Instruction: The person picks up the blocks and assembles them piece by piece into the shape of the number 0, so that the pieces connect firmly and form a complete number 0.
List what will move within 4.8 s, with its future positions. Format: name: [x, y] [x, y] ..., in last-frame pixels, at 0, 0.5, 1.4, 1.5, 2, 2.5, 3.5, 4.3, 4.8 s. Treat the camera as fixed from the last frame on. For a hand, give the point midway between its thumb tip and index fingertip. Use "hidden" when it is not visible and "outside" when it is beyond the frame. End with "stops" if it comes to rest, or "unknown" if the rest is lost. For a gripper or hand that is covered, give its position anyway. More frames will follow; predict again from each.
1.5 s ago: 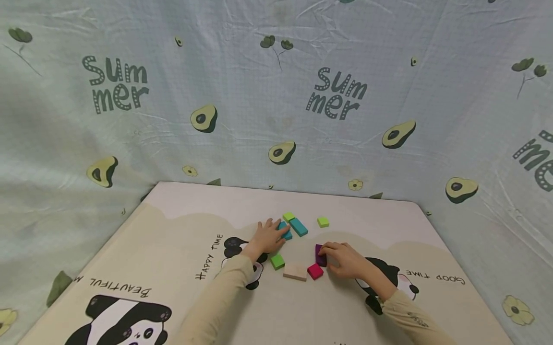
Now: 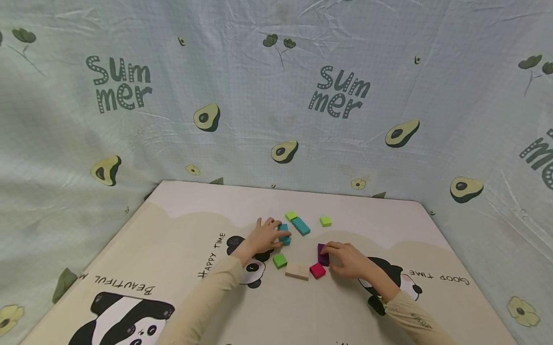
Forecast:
teal rectangular block: [284, 234] [284, 237] [279, 242] stops
left hand: [283, 239] [282, 243] [276, 246] stops

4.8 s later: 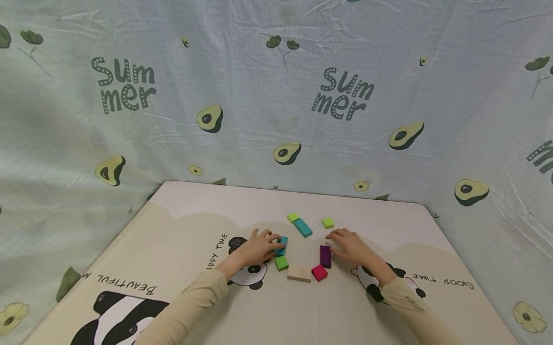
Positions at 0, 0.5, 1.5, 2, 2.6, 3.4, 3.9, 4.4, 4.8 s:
lime green square block: [328, 222] [328, 222] [328, 222] [329, 225] [329, 230] [322, 237] [319, 241] stops
right hand: [325, 245] [326, 230] [322, 224] [322, 227] [322, 232] [315, 238] stops

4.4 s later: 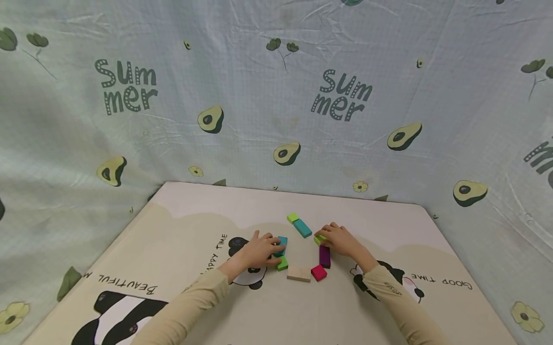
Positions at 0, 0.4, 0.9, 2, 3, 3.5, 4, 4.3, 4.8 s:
lime green square block: [293, 218] [293, 218] [293, 218] [293, 218] [293, 218] [293, 217] [289, 222] [287, 225] [288, 229]
left hand: [280, 254] [280, 254] [280, 254] [280, 251] [287, 222] [292, 223] [287, 229] [286, 233] [285, 237]

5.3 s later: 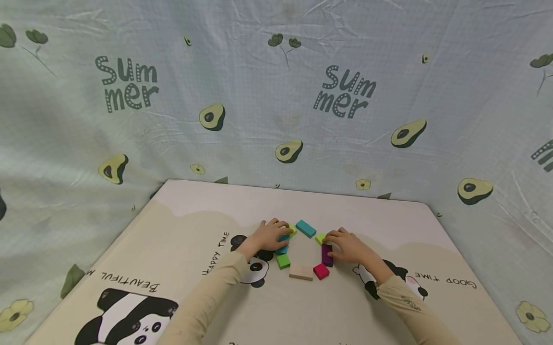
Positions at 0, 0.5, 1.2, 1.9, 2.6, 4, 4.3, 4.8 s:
right hand: [322, 248] [322, 248] [321, 249] [322, 249] [322, 249] [304, 228] stops

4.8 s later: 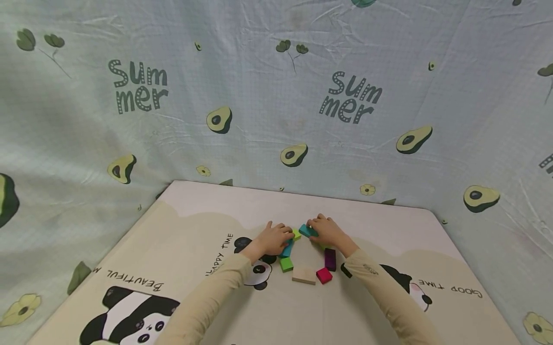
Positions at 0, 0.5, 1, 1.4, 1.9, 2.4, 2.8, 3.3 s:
right hand: [304, 233] [305, 233] [306, 234] [313, 233] [315, 235] [316, 236] [317, 234] [311, 235]

